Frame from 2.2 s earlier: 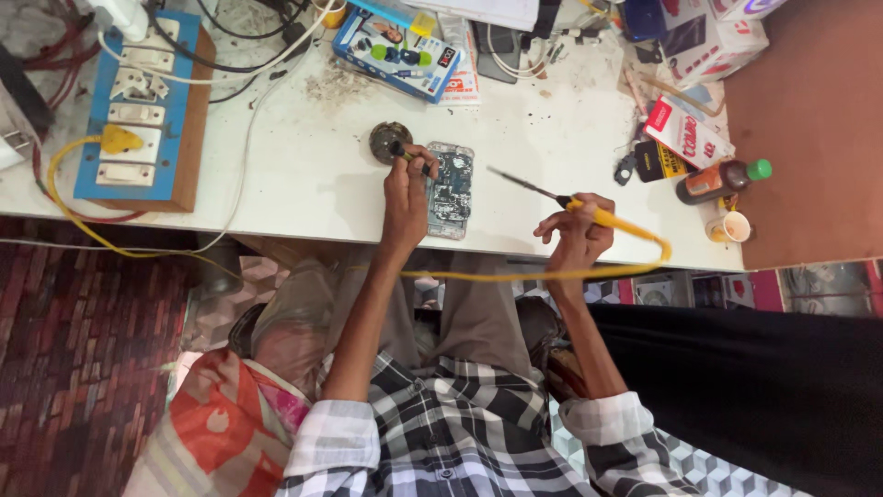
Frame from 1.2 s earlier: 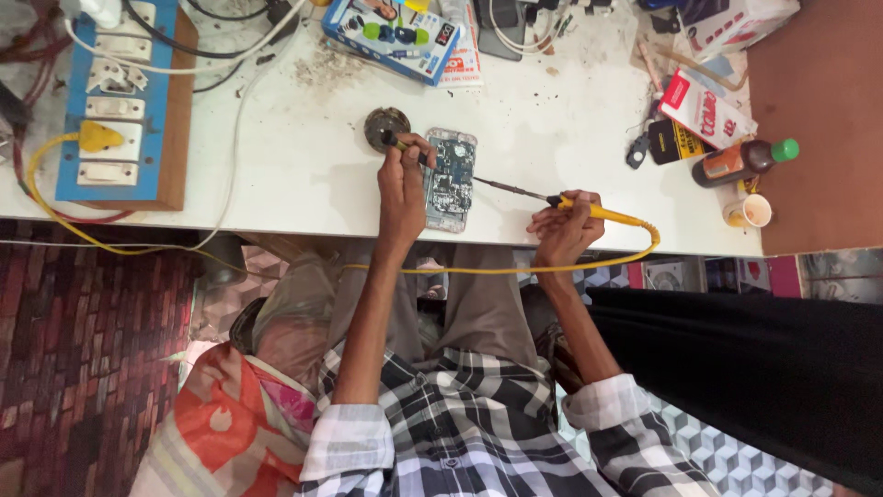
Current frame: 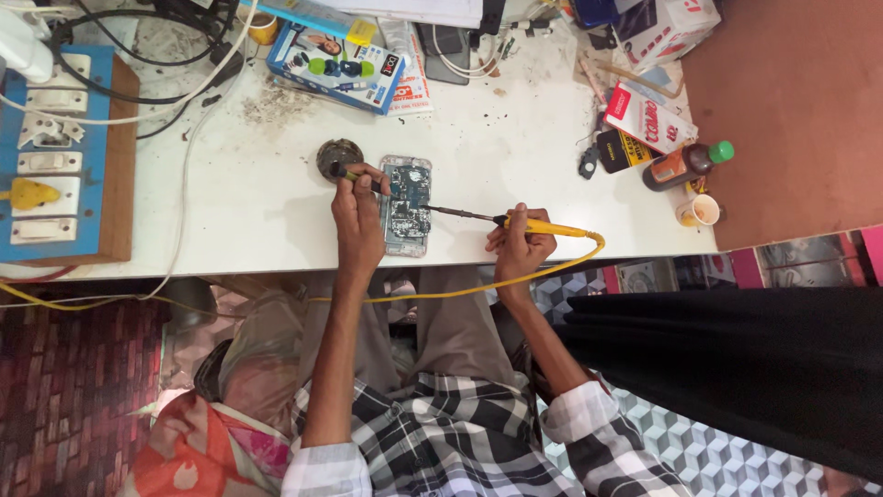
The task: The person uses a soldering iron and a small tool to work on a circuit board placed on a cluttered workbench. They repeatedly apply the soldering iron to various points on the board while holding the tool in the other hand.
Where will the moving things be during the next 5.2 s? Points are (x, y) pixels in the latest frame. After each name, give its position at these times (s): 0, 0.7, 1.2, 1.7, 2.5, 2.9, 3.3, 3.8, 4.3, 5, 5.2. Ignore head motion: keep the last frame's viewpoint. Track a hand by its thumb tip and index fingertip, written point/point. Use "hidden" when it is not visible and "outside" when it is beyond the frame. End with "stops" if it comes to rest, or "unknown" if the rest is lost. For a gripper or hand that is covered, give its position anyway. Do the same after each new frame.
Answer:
small black and green screwdriver: (356, 178) (357, 176) (359, 175) (362, 176) (356, 184) (362, 185) (363, 177) (365, 173) (367, 183) (378, 198) (369, 238)
left hand: (364, 175)/(378, 179) (365, 175)/(379, 178) (367, 177)/(381, 181) (368, 179)/(382, 184) (359, 178)/(376, 183) (362, 181)/(379, 185) (364, 174)/(381, 181) (367, 173)/(385, 180) (370, 180)/(384, 185) (388, 202)/(404, 198) (354, 255)/(378, 236)
right hand: (522, 205)/(511, 217) (530, 206)/(519, 219) (528, 205)/(518, 216) (525, 212)/(515, 225) (515, 207)/(507, 219) (518, 213)/(509, 225) (521, 211)/(511, 223) (520, 211)/(509, 222) (517, 213)/(509, 223) (513, 217)/(506, 225) (509, 218)/(504, 227)

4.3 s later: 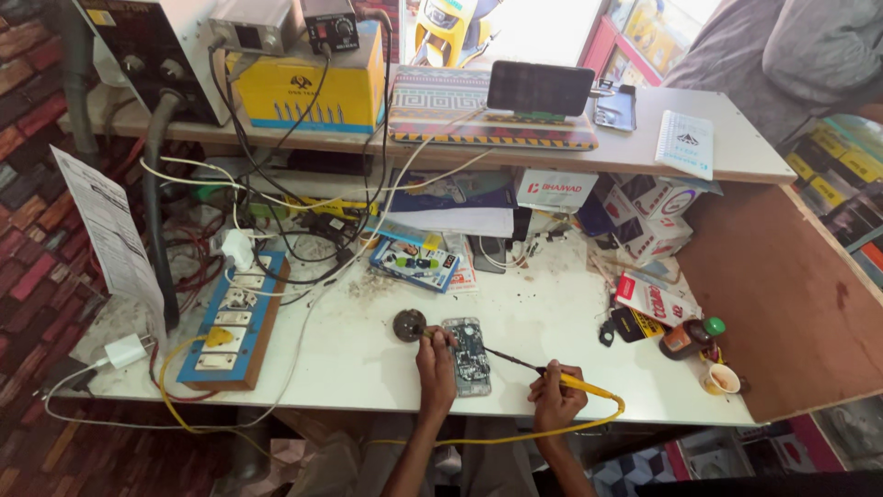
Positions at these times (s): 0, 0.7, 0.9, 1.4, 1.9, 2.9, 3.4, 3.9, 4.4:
small black and green screwdriver: (436, 337) (445, 345) (437, 377) (375, 364) (384, 361) stops
left hand: (438, 335)/(448, 339) (452, 348)/(463, 346) (425, 391)/(444, 375) (365, 392)/(400, 369) (364, 408)/(402, 389) (372, 412)/(403, 391) (372, 418)/(399, 396) (372, 426)/(397, 403) (341, 464)/(369, 441)

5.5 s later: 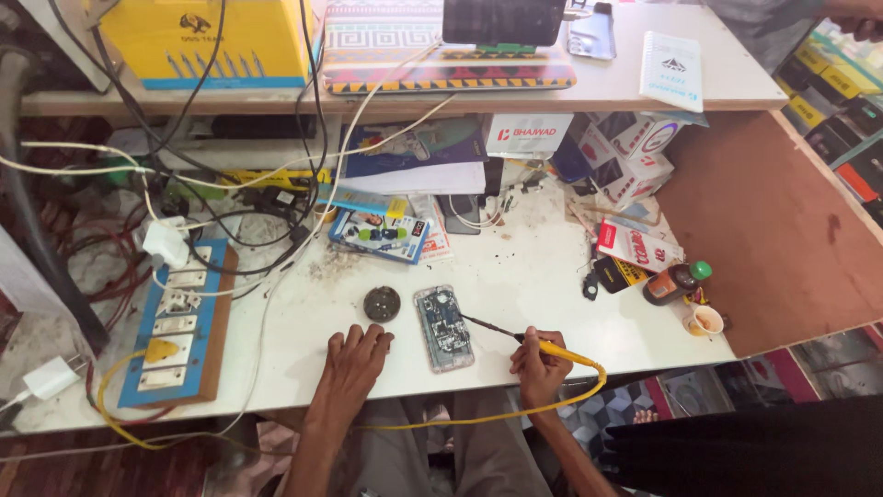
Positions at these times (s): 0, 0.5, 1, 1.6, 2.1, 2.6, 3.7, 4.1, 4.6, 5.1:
yellow soldering iron: (528, 340) (526, 349) (531, 352) (527, 350) (529, 348) (548, 338) (536, 345) (529, 340) stops
small black and green screwdriver: (359, 348) (400, 320) (411, 310) (415, 312) (405, 310) (407, 316) stops
left hand: (376, 356)/(388, 335) (393, 317)/(390, 304) (404, 306)/(393, 281) (410, 303)/(400, 275) (406, 308)/(397, 287) (406, 312)/(398, 291) (407, 312)/(402, 297) (413, 314)/(407, 298) stops
right hand: (531, 330)/(530, 339) (528, 341)/(527, 348) (534, 340)/(534, 349) (531, 341)/(529, 349) (533, 339)/(534, 346) (559, 324)/(549, 337) (546, 331)/(540, 342) (538, 330)/(532, 335) stops

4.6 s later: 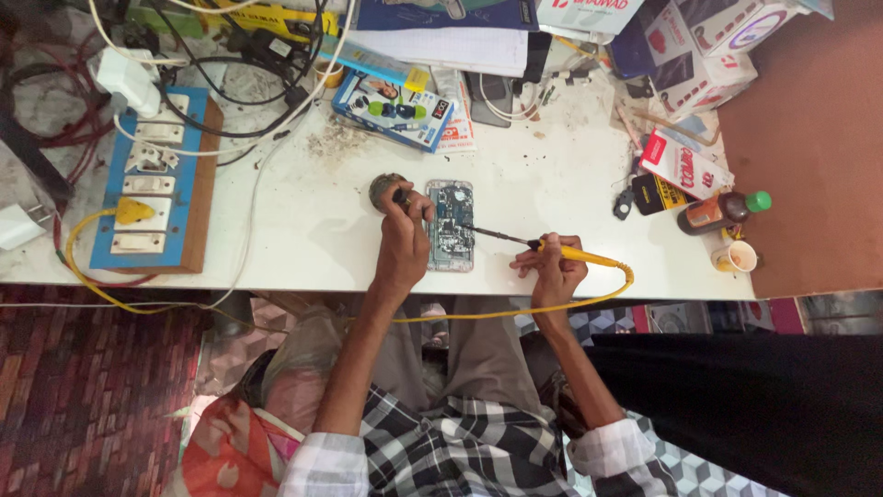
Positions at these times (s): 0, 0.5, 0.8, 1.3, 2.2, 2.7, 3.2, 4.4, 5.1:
yellow soldering iron: (542, 247) (542, 247) (537, 248) (538, 245) (542, 242) (563, 235) (556, 237) (556, 241) (554, 244)
right hand: (554, 236)/(546, 243) (551, 236)/(545, 245) (544, 236)/(541, 242) (546, 234)/(540, 242) (555, 231)/(544, 240) (584, 221)/(565, 232) (574, 220)/(561, 235) (574, 224)/(559, 240) (568, 225)/(559, 243)

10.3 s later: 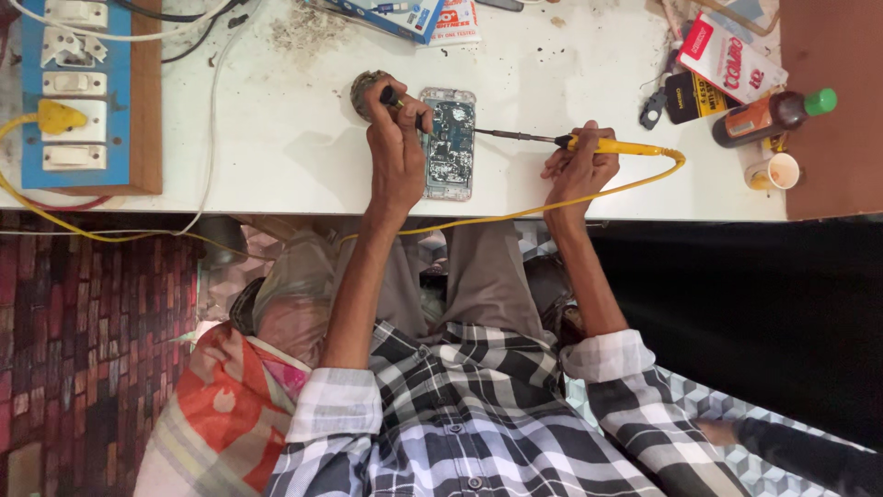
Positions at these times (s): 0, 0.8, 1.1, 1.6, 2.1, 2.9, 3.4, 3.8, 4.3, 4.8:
small black and green screwdriver: (404, 109) (416, 101) (423, 93) (424, 109) (406, 110) (416, 111) (371, 133) (382, 137) (374, 135) (415, 114)
left hand: (407, 100)/(404, 88) (420, 91)/(418, 76) (426, 82)/(425, 71) (426, 98)/(426, 83) (404, 97)/(399, 82) (417, 104)/(414, 86) (362, 124)/(355, 110) (377, 127)/(374, 115) (359, 121)/(359, 110) (401, 98)/(403, 86)
right hand: (594, 122)/(575, 141) (598, 123)/(578, 139) (609, 125)/(585, 140) (603, 126)/(583, 142) (607, 124)/(585, 137) (606, 124)/(581, 136) (600, 115)/(576, 128) (595, 118)/(571, 130) (593, 133)/(580, 147) (577, 132)/(563, 149)

